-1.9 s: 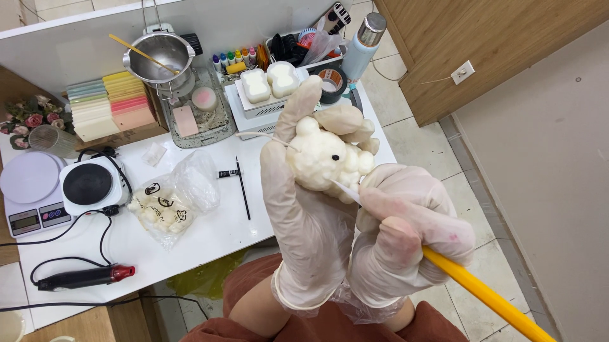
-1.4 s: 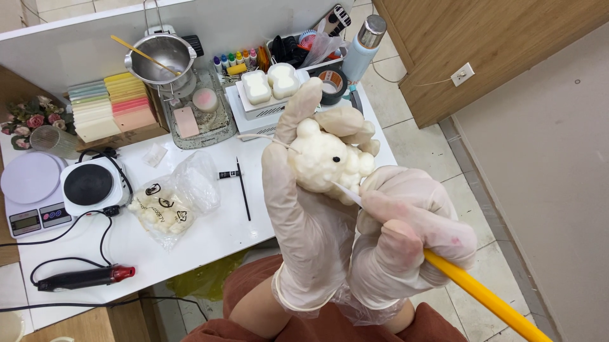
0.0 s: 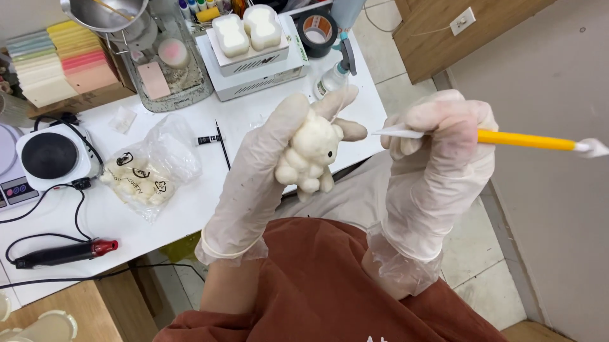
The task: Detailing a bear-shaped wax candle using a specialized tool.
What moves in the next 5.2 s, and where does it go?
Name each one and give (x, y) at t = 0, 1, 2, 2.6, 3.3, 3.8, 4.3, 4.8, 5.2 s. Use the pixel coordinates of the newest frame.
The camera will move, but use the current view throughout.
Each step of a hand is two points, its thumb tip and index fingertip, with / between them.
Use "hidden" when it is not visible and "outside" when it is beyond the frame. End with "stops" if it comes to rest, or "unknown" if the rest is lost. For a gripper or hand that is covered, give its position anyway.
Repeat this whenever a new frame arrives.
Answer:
white bear-shaped wax candle: (309, 154) (313, 177) (309, 85) (377, 137) (386, 142) (386, 145) (387, 146) (388, 148) (380, 146)
yellow sculpting tool with white tips: (495, 138) (465, 121) (431, 252) (569, 181) (572, 170) (568, 162) (565, 168) (569, 161) (577, 167)
left hand: (293, 81)/(348, 93) (280, 88)/(351, 160) (296, 79)/(282, 29) (343, 94)/(398, 73) (358, 93)/(410, 83) (366, 89)/(410, 86) (362, 90)/(410, 88) (379, 85)/(412, 91) (375, 78)/(411, 93)
right hand: (453, 120)/(423, 136) (404, 134)/(378, 156) (393, 242)/(359, 218) (495, 136)/(462, 151) (499, 147)/(458, 154) (497, 143)/(456, 157) (497, 144)/(463, 161) (499, 142)/(466, 159) (493, 141)/(467, 157)

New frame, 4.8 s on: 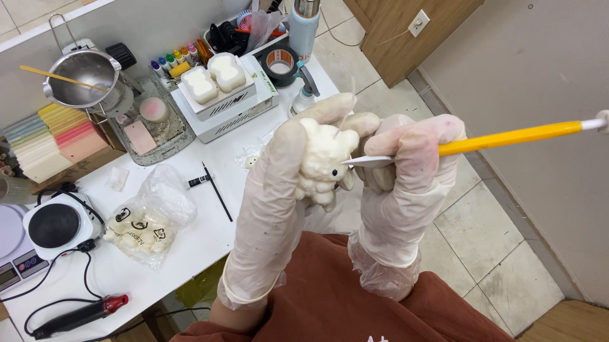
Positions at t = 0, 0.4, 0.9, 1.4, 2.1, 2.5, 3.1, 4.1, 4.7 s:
white bear-shaped wax candle: (324, 161) (320, 160) (316, 158) (316, 159) (315, 159) (315, 159) (315, 158) (315, 158) (318, 148)
yellow sculpting tool with white tips: (483, 142) (487, 147) (473, 138) (471, 139) (470, 140) (474, 140) (475, 140) (474, 140) (465, 135)
left hand: (285, 115)/(343, 105) (290, 107)/(342, 108) (287, 111)/(344, 107) (289, 112)/(347, 112) (284, 111)/(347, 113) (287, 110)/(345, 112) (287, 111)/(347, 113) (285, 111)/(347, 111) (277, 114)/(333, 92)
right hand: (421, 137)/(404, 156) (413, 138)/(400, 155) (404, 130)/(392, 150) (401, 132)/(391, 151) (405, 133)/(393, 153) (402, 132)/(395, 154) (401, 132)/(394, 153) (401, 131)/(394, 153) (406, 122)/(387, 141)

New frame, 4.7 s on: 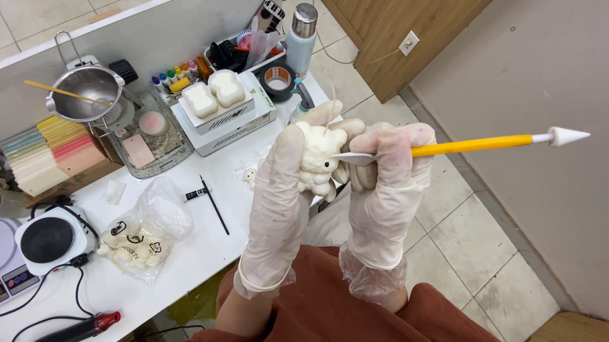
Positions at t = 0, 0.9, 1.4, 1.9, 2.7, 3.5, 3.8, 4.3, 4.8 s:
white bear-shaped wax candle: (319, 159) (321, 159) (321, 161) (321, 162) (320, 164) (304, 158) (303, 167) stops
yellow sculpting tool with white tips: (455, 147) (457, 147) (458, 148) (460, 149) (459, 150) (444, 175) (441, 195) (436, 202) (436, 201)
left hand: (281, 127)/(332, 107) (284, 128)/(329, 108) (286, 124)/(332, 110) (288, 132)/(330, 110) (283, 134)/(328, 112) (251, 150)/(304, 106) (246, 179)/(296, 109) (240, 176)/(290, 110) (241, 174)/(291, 108)
right hand: (400, 135)/(383, 153) (394, 138)/(378, 159) (396, 142)/(381, 160) (397, 143)/(382, 162) (394, 145)/(380, 163) (405, 157)/(389, 167) (395, 168)/(375, 186) (388, 172)/(375, 185) (383, 170)/(369, 187)

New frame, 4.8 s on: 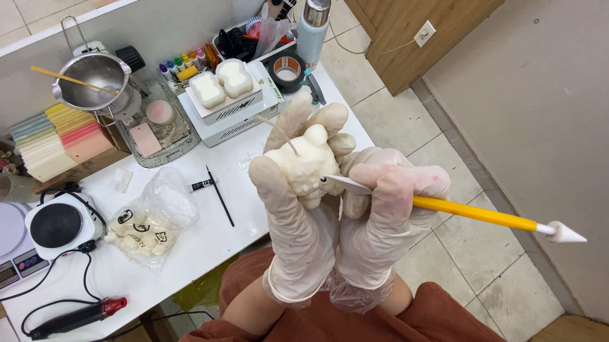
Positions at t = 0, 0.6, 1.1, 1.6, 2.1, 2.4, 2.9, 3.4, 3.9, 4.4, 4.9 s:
white bear-shaped wax candle: (307, 167) (306, 170) (307, 170) (309, 168) (308, 166) (303, 164) (301, 164) (302, 164) (314, 149) (309, 162) (310, 163)
yellow sculpting tool with white tips: (452, 208) (454, 204) (455, 202) (461, 195) (468, 196) (452, 202) (451, 207) (453, 212) (454, 166) (449, 205) (450, 209)
left hand: (248, 174)/(300, 104) (249, 188)/(300, 112) (251, 189)/(299, 112) (254, 185)/(302, 111) (249, 178)/(299, 103) (243, 175)/(297, 100) (240, 176)/(289, 101) (240, 177)/(289, 101) (257, 156)/(305, 99) (234, 163)/(291, 105) (240, 163)/(284, 100)
right hand: (397, 174)/(380, 189) (402, 176)/(383, 189) (402, 176)/(382, 189) (402, 172)/(384, 185) (405, 179)/(392, 187) (391, 176)/(382, 182) (388, 178)/(382, 188) (392, 177)/(379, 191) (420, 147)/(397, 160) (389, 167)/(376, 176) (382, 172)/(375, 178)

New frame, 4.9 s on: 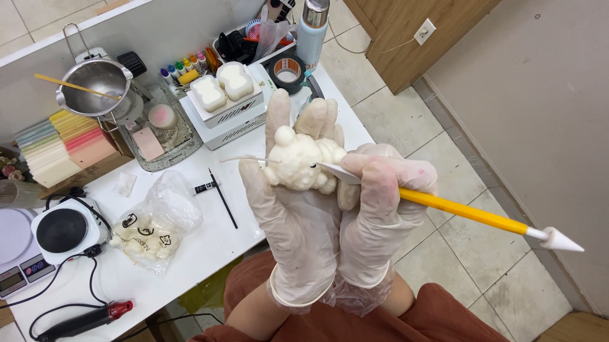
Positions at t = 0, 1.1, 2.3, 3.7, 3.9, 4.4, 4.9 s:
white bear-shaped wax candle: (304, 161) (304, 161) (294, 172) (276, 161) (279, 173) (281, 180) (289, 169)
yellow sculpting tool with white tips: (445, 205) (442, 204) (460, 183) (433, 145) (427, 169) (427, 180) (439, 172)
left hand: (234, 163)/(278, 99) (236, 163)/(282, 102) (224, 103)/(330, 119) (228, 134)/(302, 118) (246, 121)/(303, 111) (245, 127)/(307, 120) (258, 132)/(295, 103)
right hand: (376, 170)/(370, 175) (376, 170)/(368, 178) (379, 163)/(366, 179) (399, 131)/(375, 147) (372, 161)/(350, 188) (357, 168)/(344, 190) (398, 155)/(379, 167)

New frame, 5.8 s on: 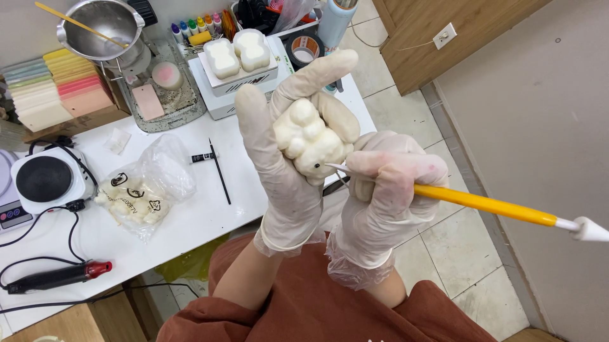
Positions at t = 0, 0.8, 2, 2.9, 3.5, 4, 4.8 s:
white bear-shaped wax candle: (309, 143) (311, 146) (311, 148) (310, 148) (305, 151) (305, 146) (323, 125)
yellow sculpting tool with white tips: (464, 199) (457, 201) (456, 194) (460, 200) (460, 210) (458, 202) (413, 229)
left hand: (230, 90)/(339, 69) (227, 100)/(343, 67) (227, 107)/(345, 76) (220, 104)/(342, 79) (204, 128)/(324, 71) (209, 119)/(319, 73) (284, 62)/(347, 64)
right hand: (398, 160)/(376, 178) (394, 169)/(372, 181) (398, 163)/(380, 177) (400, 172)/(370, 182) (398, 174)/(369, 187) (408, 173)/(386, 182) (345, 189)/(344, 183)

